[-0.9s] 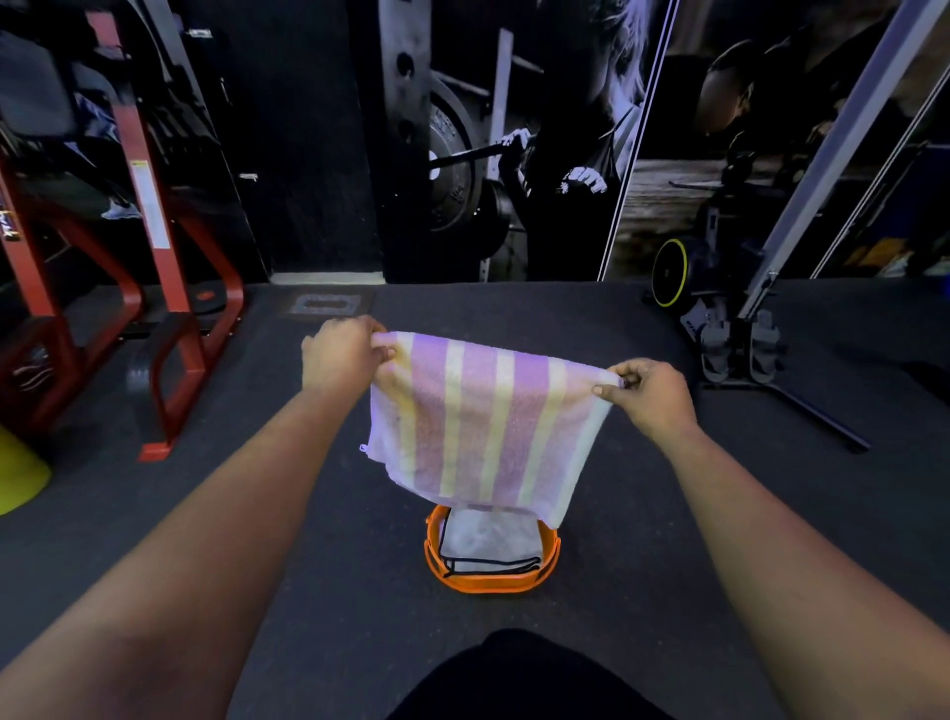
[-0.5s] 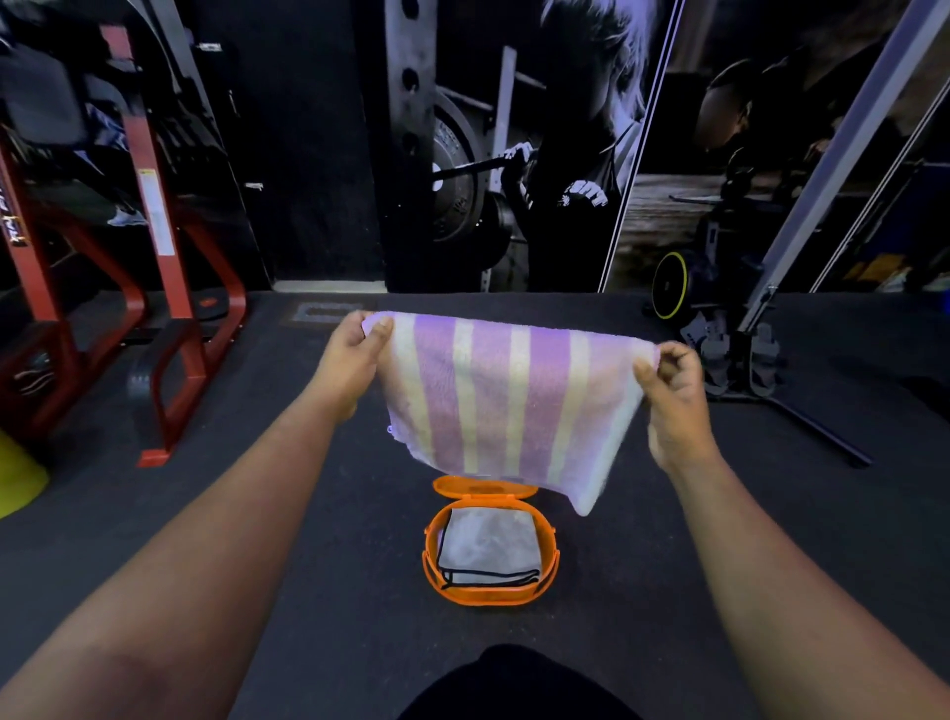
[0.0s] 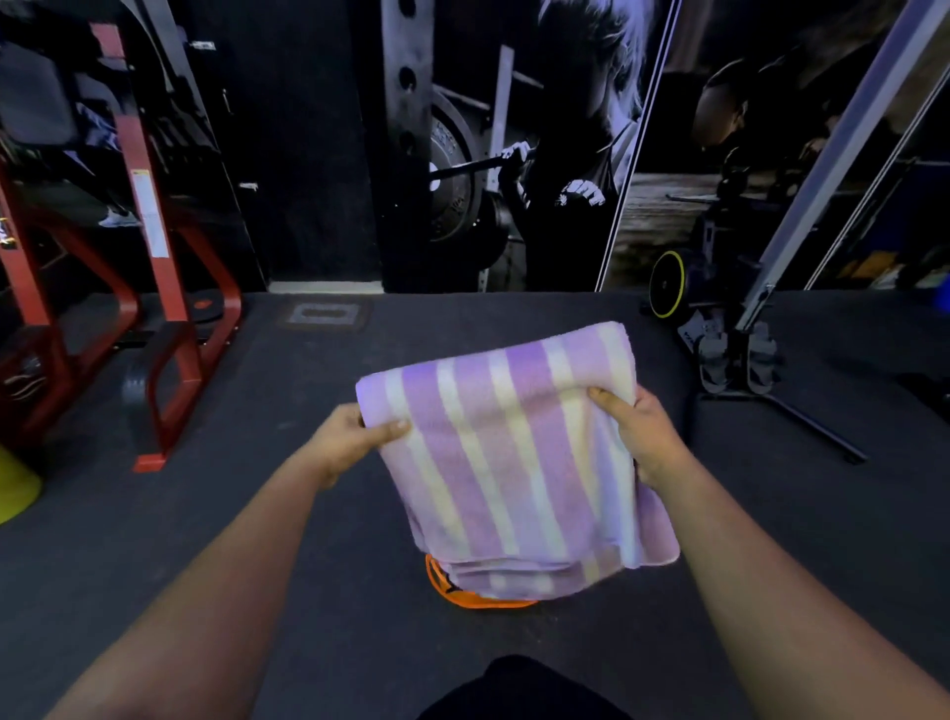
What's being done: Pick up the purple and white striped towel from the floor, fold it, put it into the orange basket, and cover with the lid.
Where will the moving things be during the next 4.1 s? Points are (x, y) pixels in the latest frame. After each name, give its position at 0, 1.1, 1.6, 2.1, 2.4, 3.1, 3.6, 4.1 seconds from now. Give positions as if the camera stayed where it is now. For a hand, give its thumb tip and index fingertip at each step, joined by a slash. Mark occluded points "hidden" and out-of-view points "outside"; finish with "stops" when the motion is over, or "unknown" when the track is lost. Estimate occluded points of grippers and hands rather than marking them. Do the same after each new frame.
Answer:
purple and white striped towel: (512, 460) (485, 453) (510, 473) (498, 480) (498, 541) (493, 531) (495, 552) (494, 555)
left hand: (412, 405)/(405, 407) (409, 403)/(379, 404) (451, 453)/(446, 470) (448, 483)/(442, 483) (460, 534)/(452, 549) (477, 521)/(460, 506) (489, 554)/(477, 530) (489, 557)/(477, 534)
right hand: (592, 393)/(590, 386) (557, 428)/(589, 412) (561, 461)/(569, 443) (547, 481)/(562, 470) (537, 544)/(542, 541) (519, 519)/(531, 506) (502, 551)/(509, 532) (502, 555)/(509, 537)

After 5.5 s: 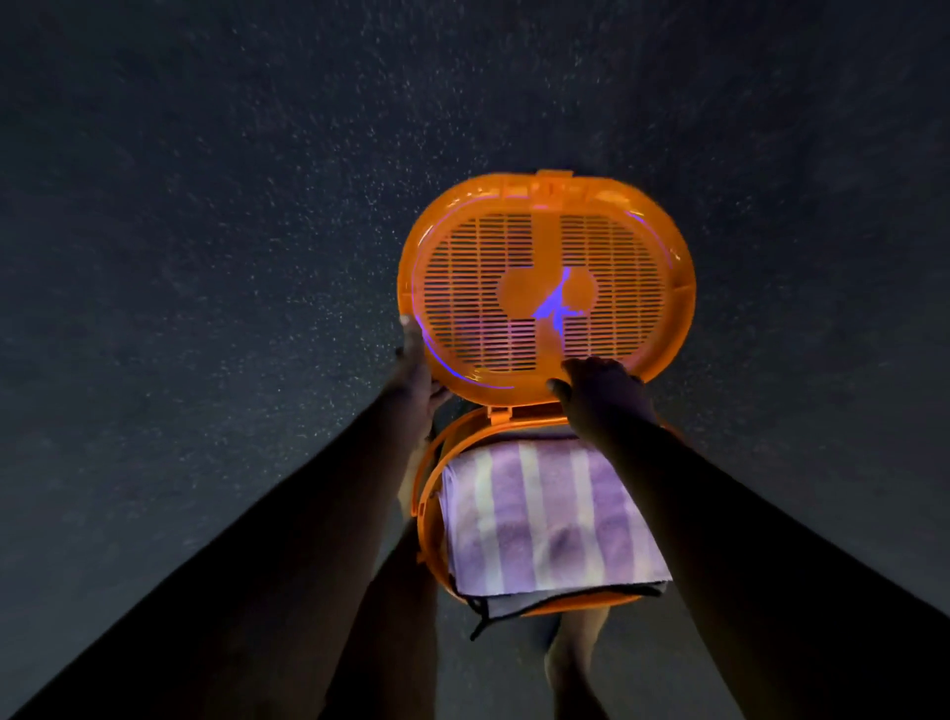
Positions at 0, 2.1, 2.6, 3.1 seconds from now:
orange slotted basket lid: (546, 290) (575, 524) (580, 556) (580, 556)
left hand: (410, 319)/(444, 336) (578, 599)/(562, 539) (541, 582)/(511, 527) (557, 604)/(513, 532)
right hand: (551, 382)/(569, 374) (578, 607)/(565, 598) (603, 575)/(635, 525) (596, 584)/(628, 524)

